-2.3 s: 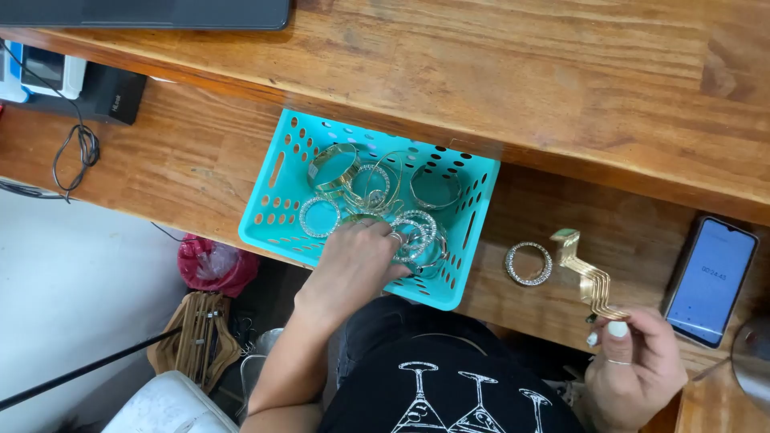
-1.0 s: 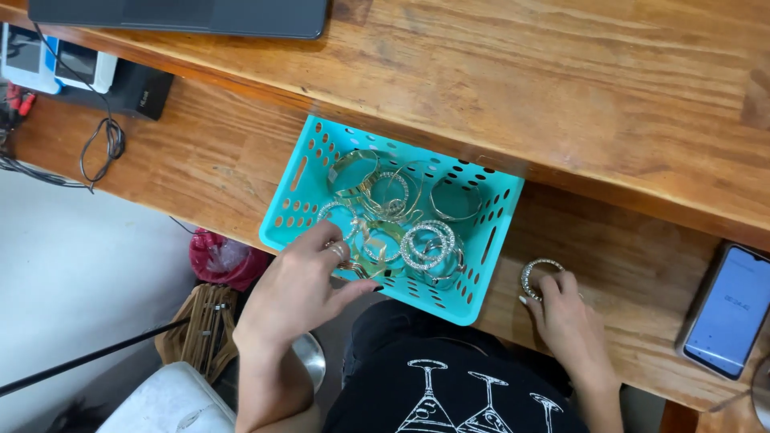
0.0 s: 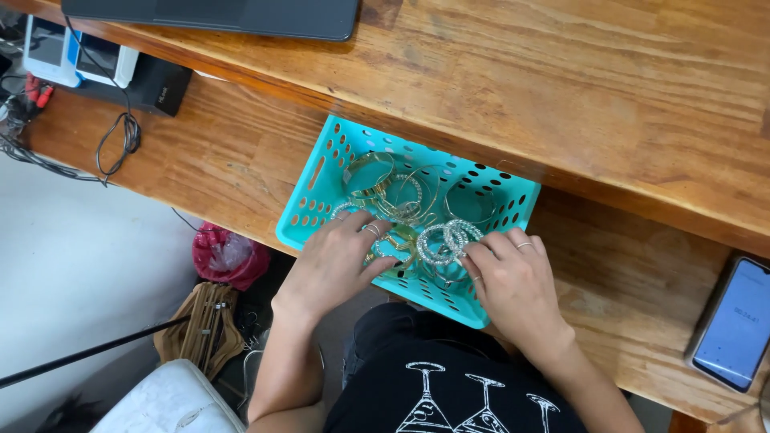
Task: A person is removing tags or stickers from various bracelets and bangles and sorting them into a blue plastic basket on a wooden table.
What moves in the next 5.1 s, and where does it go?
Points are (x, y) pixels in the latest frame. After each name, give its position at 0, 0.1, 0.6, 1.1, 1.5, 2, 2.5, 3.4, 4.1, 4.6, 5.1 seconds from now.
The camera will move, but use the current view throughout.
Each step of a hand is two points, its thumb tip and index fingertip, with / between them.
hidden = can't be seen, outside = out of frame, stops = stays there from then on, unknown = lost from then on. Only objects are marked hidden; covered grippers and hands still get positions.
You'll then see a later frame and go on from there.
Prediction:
smooth gold bangle: (368, 174) (368, 174) (373, 165) (379, 164) (486, 316) (597, 252) (571, 235) (578, 213) stops
gold wire swirl armlet: (405, 202) (405, 202) (405, 202) (405, 202) (405, 202) (405, 202) (403, 208) (493, 279) (639, 267) (635, 260) (635, 260)
gold wire swirl armlet: hidden hidden hidden hidden hidden hidden hidden (398, 192) (393, 197) (395, 181) (527, 269)
left hand: (393, 260)/(389, 228) (389, 250)/(387, 221) (377, 166)/(359, 170) (377, 194)/(371, 203) (440, 334)/(450, 329) (381, 225)/(384, 178) (404, 217)/(406, 210) (516, 326)/(525, 321) (349, 195)/(387, 187) (382, 197)/(371, 200) (553, 324)/(551, 316)
right hand: (463, 254)/(469, 254) (463, 260)/(469, 259) (472, 272)/(470, 265) (479, 281)/(479, 274) (523, 382)/(506, 327) (580, 282)/(578, 276) (547, 267)/(567, 244) (514, 328)/(526, 286) (640, 293)/(656, 280) (645, 298)/(663, 285) (549, 326)/(549, 302)

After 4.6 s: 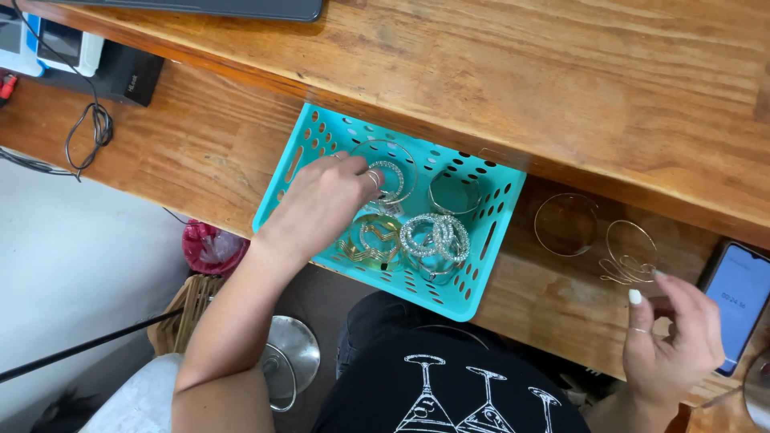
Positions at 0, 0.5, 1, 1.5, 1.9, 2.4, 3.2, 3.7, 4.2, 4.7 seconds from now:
narrow rhinestone bracelet: (451, 238) (451, 238) (451, 238) (451, 238) (451, 238) (454, 229) (585, 284) stops
gold wire swirl armlet: (383, 174) (519, 267) (551, 303) (543, 249) stops
wide rhinestone bracelet: (427, 233) (427, 233) (427, 233) (427, 233) (427, 233) (438, 233) (485, 233) (509, 256) outside outside
wide rhinestone bracelet: (420, 237) (420, 237) (420, 237) (420, 237) (432, 234) (434, 234) (463, 225) (487, 250) (476, 234) (708, 126)
left hand: (369, 191)/(358, 195) (544, 325)/(543, 316) (435, 235)/(421, 170) (406, 258)/(411, 227) (432, 260)/(423, 248) (439, 252)/(425, 249) (458, 259)/(470, 249) (495, 281)/(499, 272) (485, 282)/(469, 261) (660, 149)/(643, 159)
right hand: (639, 291)/(658, 278) (541, 323)/(541, 299) (567, 325)/(567, 312) (546, 272)/(547, 257) (551, 291)/(546, 284) (460, 248)/(463, 224) (577, 306)/(578, 294) (490, 300)/(507, 270) (747, 198)/(767, 184) outside

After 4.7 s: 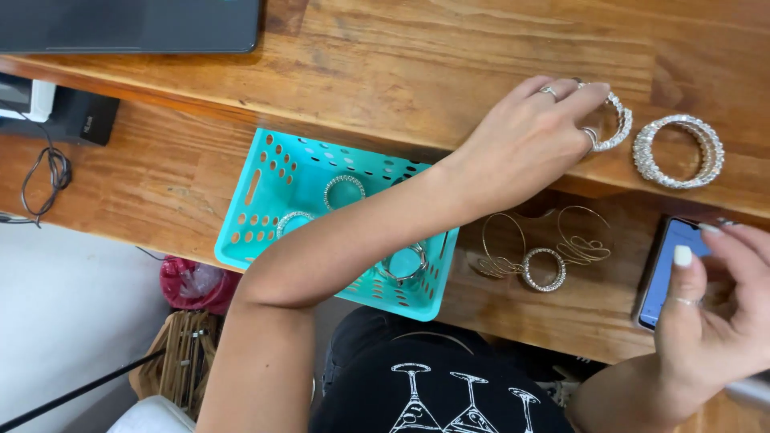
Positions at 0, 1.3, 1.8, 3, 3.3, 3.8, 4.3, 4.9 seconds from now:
gold zigzag cuff: (325, 253) (325, 253) (325, 253) (352, 252) (348, 238) (390, 265) (386, 263) (430, 290)
silver openwork cuff: (403, 261) (412, 252) (444, 280) (525, 94) stops
wide gold cuff: (335, 250) (335, 250) (335, 250) (357, 251) (359, 241) (407, 254) (505, 270) (603, 307)
left hand: (574, 142)/(562, 153) (380, 268)/(386, 280) (412, 311)/(423, 299) (359, 271)/(333, 271) (350, 238)/(342, 246) (379, 236)/(382, 243) (392, 269)/(376, 268) (427, 288)/(437, 273)
right hand: (690, 252)/(706, 235) (459, 258)/(458, 256) (450, 321)/(454, 298) (509, 266)/(523, 257) (463, 262)/(465, 251) (426, 242)/(415, 231) (538, 261)/(553, 233) (635, 312)/(640, 293)

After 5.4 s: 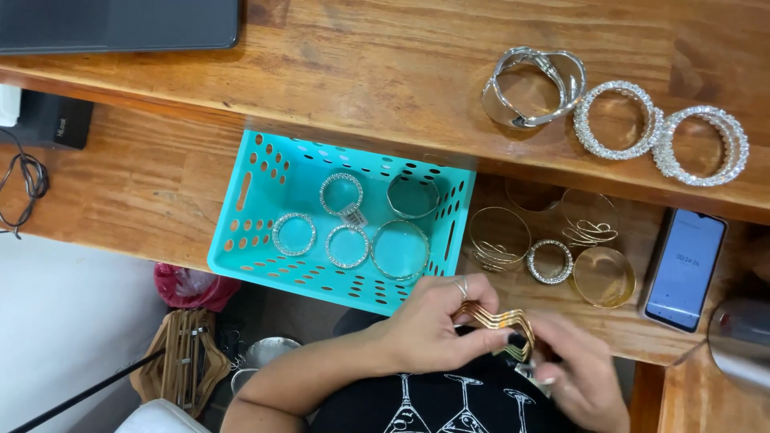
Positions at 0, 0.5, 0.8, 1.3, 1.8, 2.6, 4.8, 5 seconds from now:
gold zigzag cuff: (499, 330) (495, 314) (478, 295) (479, 268) stops
thin textured gold bangle: (399, 250) (399, 250) (402, 252) (386, 250) (504, 314) (526, 274) stops
left hand: (507, 336)/(485, 319) (378, 244)/(371, 225) (405, 288)/(396, 273) (384, 271)/(392, 281) (469, 352)/(485, 344) (358, 270)/(347, 244) (336, 197)/(345, 206) (338, 198)/(351, 200)
right hand: (548, 355)/(529, 327) (515, 343)/(516, 347) (469, 299)/(482, 297) (500, 302)/(497, 294) (513, 358)/(515, 339) (537, 311)/(537, 286) (608, 337)/(634, 297) (565, 337)/(577, 304)

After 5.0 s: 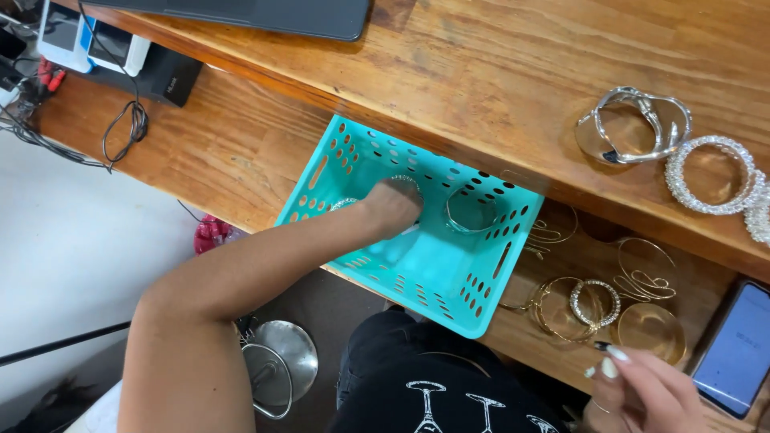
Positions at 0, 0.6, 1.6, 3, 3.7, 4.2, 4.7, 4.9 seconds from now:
narrow rhinestone bracelet: (401, 196) (532, 348) (574, 252) stops
narrow rhinestone bracelet: (346, 213) (346, 213) (351, 208) (514, 278) stops
shiny metal open cuff: (470, 210) (470, 210) (470, 210) (467, 213) (554, 330) (609, 375) (631, 359) (635, 351)
left hand: (391, 200)/(403, 204) (503, 359)/(512, 358) (368, 202)/(377, 208) (432, 220)/(448, 231) (548, 385)/(570, 373) (500, 316)/(509, 304) (558, 207)/(589, 167) (607, 182)/(619, 151)
right hand: (599, 383)/(618, 353) (532, 381)/(542, 359) (540, 313)/(539, 304) (513, 308)/(507, 288) (550, 366)/(560, 359) (589, 395)/(612, 407) (628, 374)/(649, 362) (615, 360)/(627, 349)

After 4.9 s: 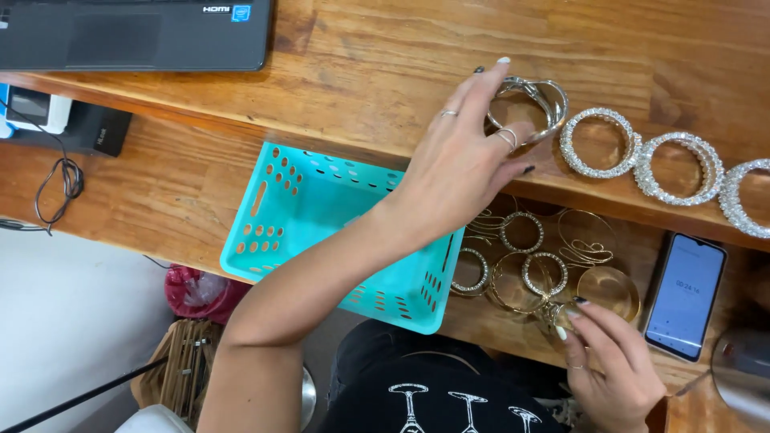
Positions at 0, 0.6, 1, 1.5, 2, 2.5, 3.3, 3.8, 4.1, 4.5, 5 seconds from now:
wide rhinestone bracelet: (679, 168) (679, 168) (679, 168) (679, 168) (679, 167) (640, 200) (370, 217) (369, 203) (376, 201) stops
wide rhinestone bracelet: (600, 143) (600, 143) (601, 144) (484, 267) (396, 264) (397, 265) (401, 258) stops
silver openwork cuff: (526, 112) (389, 228) (417, 231) (413, 224) stops
wide rhinestone bracelet: (754, 198) (754, 198) (754, 198) (754, 198) (754, 198) (754, 198) (743, 185) (640, 237) (502, 269) (416, 255) (371, 248)
left hand: (523, 162)/(525, 133) (376, 245)/(377, 241) (401, 237)/(397, 246) (455, 305)/(481, 269) (363, 272)/(373, 290) (378, 276)/(393, 277) (371, 240)/(370, 236) (370, 250)/(375, 218) (448, 307)/(454, 256) (411, 288)/(430, 273) (346, 265)/(350, 276)
right hand: (566, 326)/(574, 313) (584, 212)/(599, 194) (574, 171)/(585, 156) (489, 300)/(488, 289) (668, 211)/(710, 166) (623, 220)/(632, 214) (679, 227)/(742, 186) (640, 265)/(633, 268) (519, 315)/(496, 305) (511, 319)/(527, 299) (509, 281)/(510, 265)

